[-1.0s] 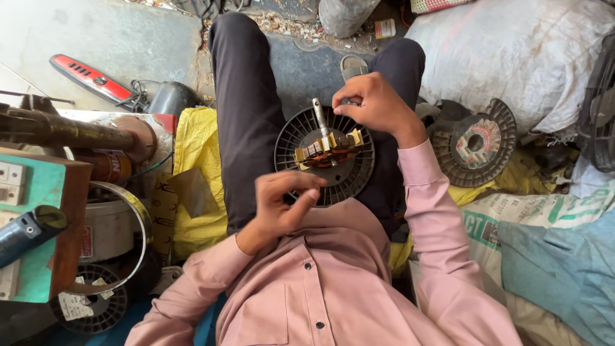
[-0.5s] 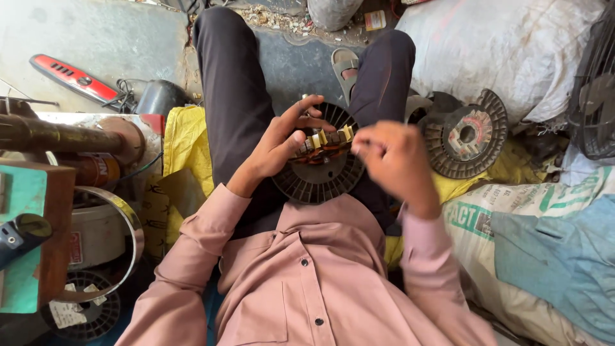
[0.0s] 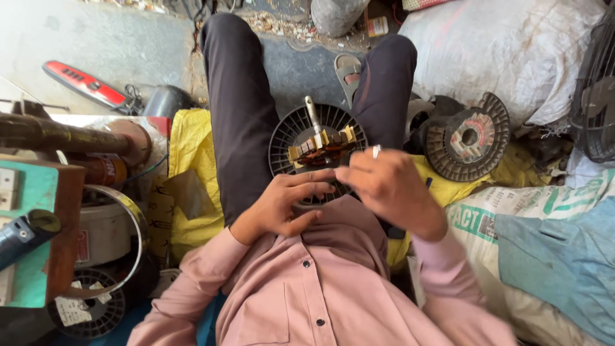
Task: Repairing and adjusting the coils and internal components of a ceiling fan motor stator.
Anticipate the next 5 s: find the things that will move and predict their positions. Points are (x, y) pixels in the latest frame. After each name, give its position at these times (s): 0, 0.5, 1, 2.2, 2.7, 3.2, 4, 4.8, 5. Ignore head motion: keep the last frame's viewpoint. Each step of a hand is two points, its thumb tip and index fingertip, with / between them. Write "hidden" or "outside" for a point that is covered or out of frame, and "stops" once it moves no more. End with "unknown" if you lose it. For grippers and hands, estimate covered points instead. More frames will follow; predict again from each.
thin copper wire: (367, 108) (375, 105) (381, 100) hidden hidden hidden (396, 53) (390, 123) (399, 117)
left hand: (315, 213)/(330, 188) (330, 218)/(335, 209) (323, 212)/(331, 201) (321, 218)/(328, 206) (323, 218)/(330, 206) (322, 216)/(330, 206) (308, 151)/(323, 112) (315, 172)/(311, 146) (318, 173)/(314, 144)
right hand: (347, 171)/(345, 174) (359, 189)/(355, 186) (356, 155)/(359, 157) (319, 97)/(328, 90) (314, 99)/(319, 95) (326, 103)/(336, 98) (368, 87)/(376, 91) (360, 154)/(364, 156) (366, 135)/(374, 137)

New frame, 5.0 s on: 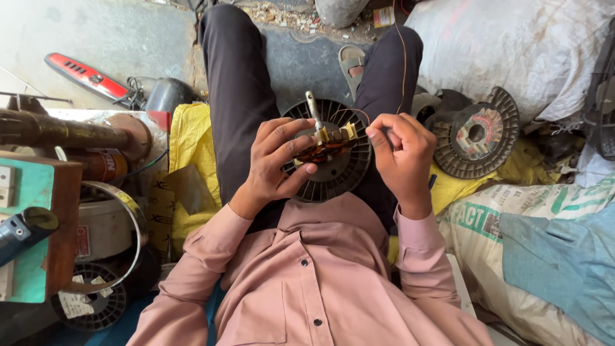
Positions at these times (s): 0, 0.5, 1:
thin copper wire: (400, 108) (382, 106) (362, 104)
left hand: (317, 165)/(313, 136) (317, 168)/(313, 146) (304, 202)/(308, 200)
right hand: (366, 127)/(374, 129) (340, 174)/(345, 171) (337, 151)/(345, 148)

